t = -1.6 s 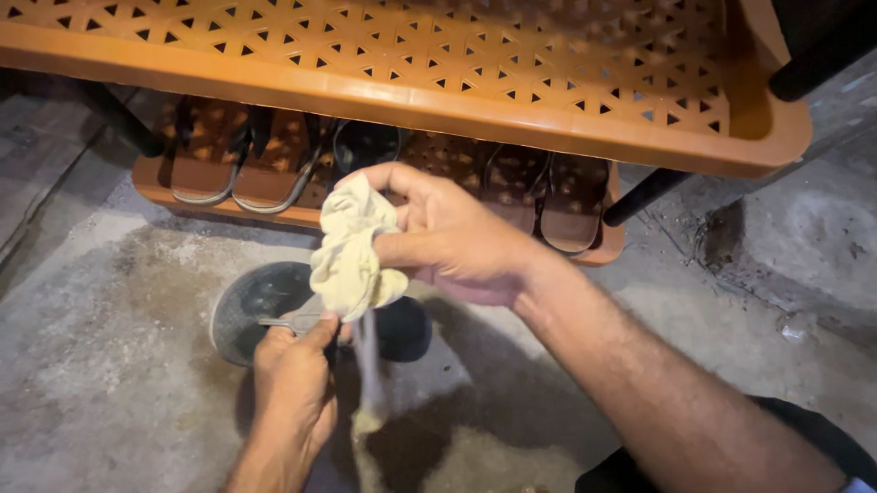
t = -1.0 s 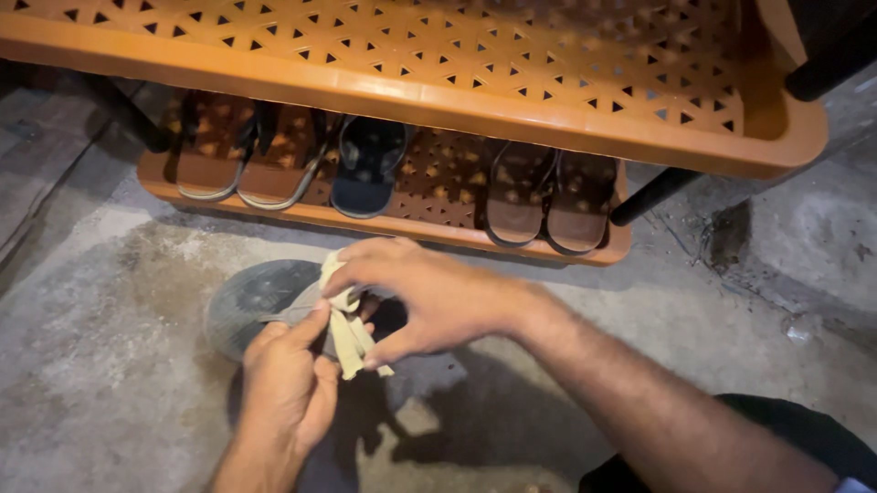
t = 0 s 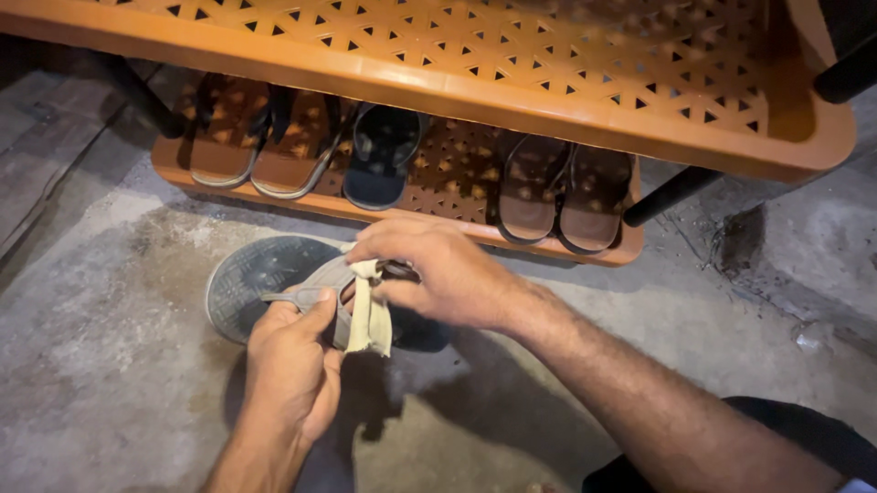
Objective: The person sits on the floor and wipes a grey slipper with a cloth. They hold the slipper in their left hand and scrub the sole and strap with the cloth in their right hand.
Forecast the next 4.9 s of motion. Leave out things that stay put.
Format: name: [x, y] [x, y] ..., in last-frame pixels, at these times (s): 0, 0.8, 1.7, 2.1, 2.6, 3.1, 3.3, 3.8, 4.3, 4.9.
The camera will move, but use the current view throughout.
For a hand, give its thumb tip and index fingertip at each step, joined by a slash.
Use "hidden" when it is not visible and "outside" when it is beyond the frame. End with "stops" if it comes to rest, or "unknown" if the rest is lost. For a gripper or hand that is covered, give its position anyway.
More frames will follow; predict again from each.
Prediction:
grey flip-flop slipper: [322, 294] [301, 278] [320, 286] [296, 289] [333, 306] [267, 294] [315, 318] [293, 288] [298, 285] [277, 292]
pale yellow cloth: [367, 308] [339, 249] [401, 266] [320, 289] [368, 241] [361, 303] [300, 302] [353, 252] [378, 232] [391, 249]
left hand: [325, 286]/[343, 272] [337, 290]/[338, 259] [333, 291]/[344, 263] [337, 304]/[343, 268] [308, 286]/[341, 272] [163, 271]/[262, 257] [231, 276]/[313, 260] [320, 289]/[317, 269] [302, 289]/[307, 273] [231, 283]/[274, 258]
right hand: [378, 293]/[353, 256] [358, 294]/[324, 272] [399, 254]/[374, 238] [357, 314]/[313, 293] [371, 252]/[373, 223] [370, 333]/[356, 307] [327, 333]/[312, 301] [375, 262]/[354, 238] [399, 240]/[383, 215] [407, 252]/[398, 230]

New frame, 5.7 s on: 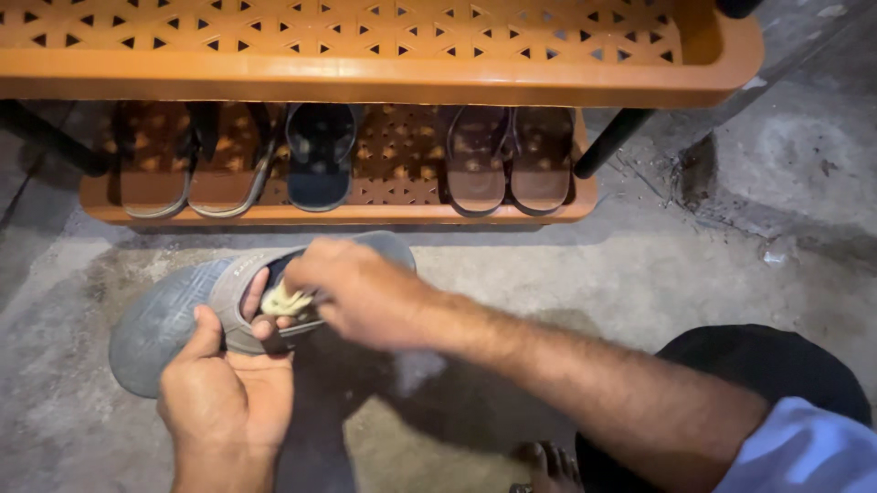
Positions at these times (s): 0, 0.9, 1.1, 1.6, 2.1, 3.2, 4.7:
grey flip-flop slipper: [254, 301] [237, 317] [238, 316] [247, 315] [213, 318] [211, 326] [217, 325]
pale yellow cloth: [288, 297] [293, 303] [304, 290] [297, 294] [280, 279] [313, 262] [325, 241]
left hand: [197, 308]/[251, 279] [204, 319]/[227, 291] [208, 313]/[237, 286] [215, 313]/[241, 298] [187, 316]/[212, 301] [195, 317]/[216, 299] [198, 316]/[217, 291]
right hand: [319, 309]/[297, 287] [320, 303]/[292, 284] [335, 292]/[311, 273] [325, 290]/[294, 277] [310, 283]/[278, 270] [332, 267]/[304, 248] [345, 244]/[322, 228]

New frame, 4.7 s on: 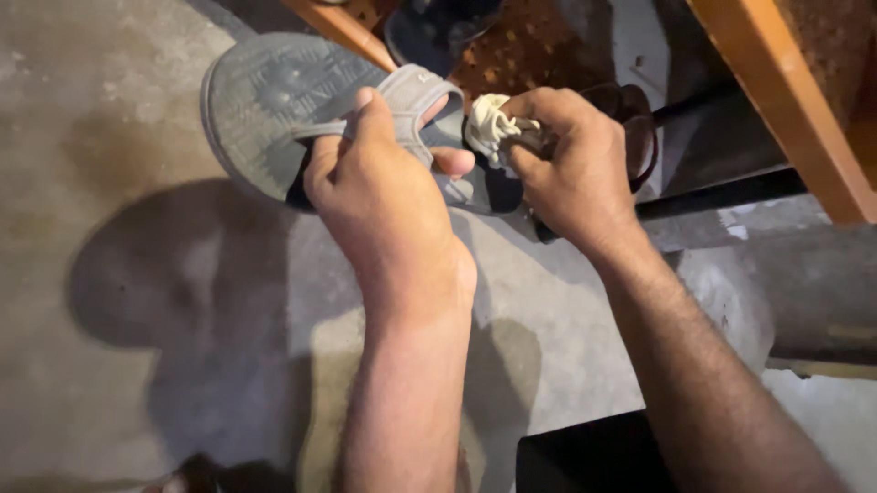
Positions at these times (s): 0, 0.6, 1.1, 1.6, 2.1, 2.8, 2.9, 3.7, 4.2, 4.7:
grey flip-flop slipper: [367, 130] [359, 128] [357, 125] [359, 123] [357, 130] [402, 114] [397, 111] [413, 130] [439, 151] [462, 188]
pale yellow cloth: [493, 127] [481, 137] [464, 133] [480, 146] [486, 163] [490, 111] [474, 109] [501, 105] [488, 115] [476, 102]
left hand: [363, 100]/[399, 89] [353, 100]/[384, 86] [358, 96]/[391, 86] [350, 87]/[389, 90] [354, 92]/[390, 96] [456, 147]/[457, 117] [446, 148]/[451, 117] [425, 137]/[446, 116] [464, 161]/[483, 144] [497, 187]/[498, 192]
right hand: [513, 146]/[508, 112] [497, 155]/[490, 119] [486, 159]/[473, 119] [492, 162]/[488, 128] [495, 171]/[493, 142] [497, 129]/[487, 108] [500, 134]/[491, 107] [497, 122]/[494, 93] [499, 128]/[493, 101] [513, 136]/[500, 104]

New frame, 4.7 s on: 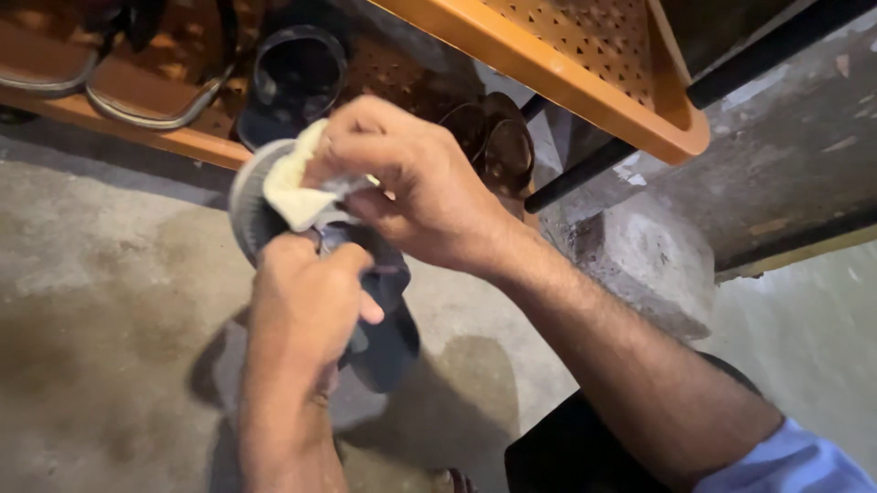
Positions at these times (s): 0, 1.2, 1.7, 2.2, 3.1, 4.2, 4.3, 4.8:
grey flip-flop slipper: [329, 260] [322, 250] [344, 257] [220, 230] [234, 235] [315, 197] [308, 202] [232, 235]
pale yellow cloth: [304, 185] [332, 195] [319, 174] [317, 211] [393, 179] [350, 240] [355, 246] [380, 242]
left hand: [359, 249]/[366, 249] [339, 237]/[352, 233] [361, 238]/[370, 239] [237, 213]/[238, 200] [247, 215]/[261, 213] [217, 189]/[293, 206] [223, 196]/[305, 211] [262, 235]/[262, 247]
right hand: [355, 199]/[325, 181] [366, 206]/[330, 186] [363, 189]/[332, 165] [314, 218]/[314, 193] [398, 189]/[395, 164] [360, 242]/[337, 211] [365, 246]/[337, 218] [390, 252]/[372, 232]

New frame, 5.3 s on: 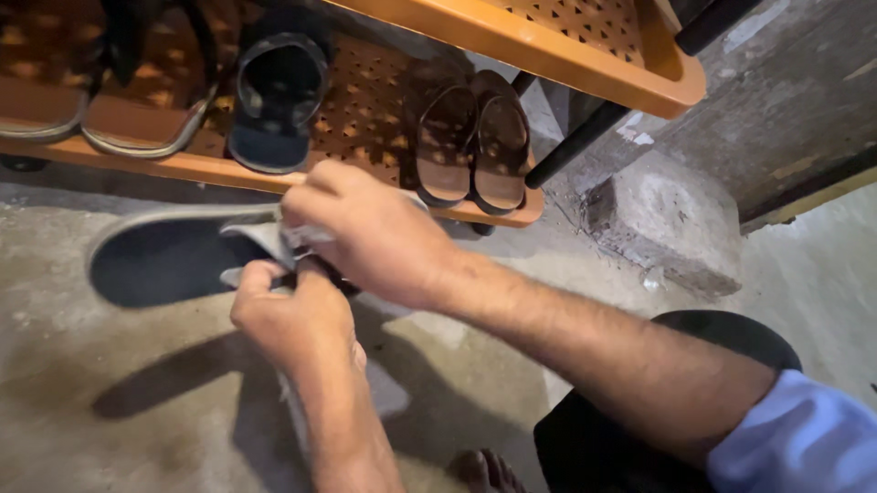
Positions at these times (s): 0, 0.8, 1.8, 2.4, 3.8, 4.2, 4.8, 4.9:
grey flip-flop slipper: [226, 253] [248, 269] [262, 262] [257, 251] [301, 237] [315, 216] [275, 240] [289, 236]
pale yellow cloth: [302, 236] [342, 168] [356, 200] [357, 187] [375, 165] [353, 169] [369, 251] [363, 237]
left hand: [304, 242]/[299, 256] [276, 258]/[292, 267] [289, 257]/[298, 261] [342, 229]/[332, 213] [375, 235]/[365, 206] [370, 249]/[351, 199] [283, 253]/[244, 215] [269, 248]/[262, 209]
right hand: [318, 250]/[302, 226] [376, 179]/[369, 148] [358, 197]/[359, 177] [372, 190]/[359, 167] [344, 202]/[365, 163] [347, 213]/[351, 164] [370, 249]/[364, 237] [358, 234]/[352, 222]

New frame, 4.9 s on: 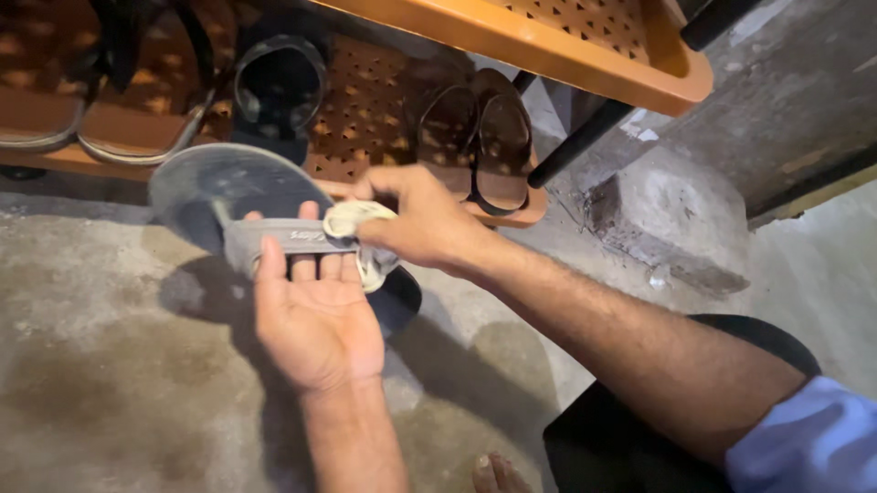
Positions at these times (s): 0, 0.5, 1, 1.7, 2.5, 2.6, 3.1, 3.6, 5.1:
grey flip-flop slipper: [285, 236] [302, 255] [331, 278] [328, 307] [296, 305] [304, 303] [268, 304] [313, 281] [307, 258]
pale yellow cloth: [360, 236] [346, 234] [353, 170] [371, 213] [367, 220] [368, 207] [382, 228] [361, 208] [369, 201]
left hand: [264, 249]/[257, 208] [295, 236]/[322, 225] [348, 235]/[341, 208] [381, 240]/[386, 248] [338, 241]/[355, 248] [322, 241]/[341, 238] [292, 228]/[338, 244] [368, 228]/[370, 257] [332, 214]/[324, 198]
right hand: [355, 232]/[349, 220] [364, 256]/[335, 233] [386, 186]/[363, 159] [397, 203]/[364, 203] [405, 222]/[369, 216] [405, 217]/[374, 201] [386, 237]/[380, 221] [363, 237]/[355, 193] [428, 190]/[394, 169]

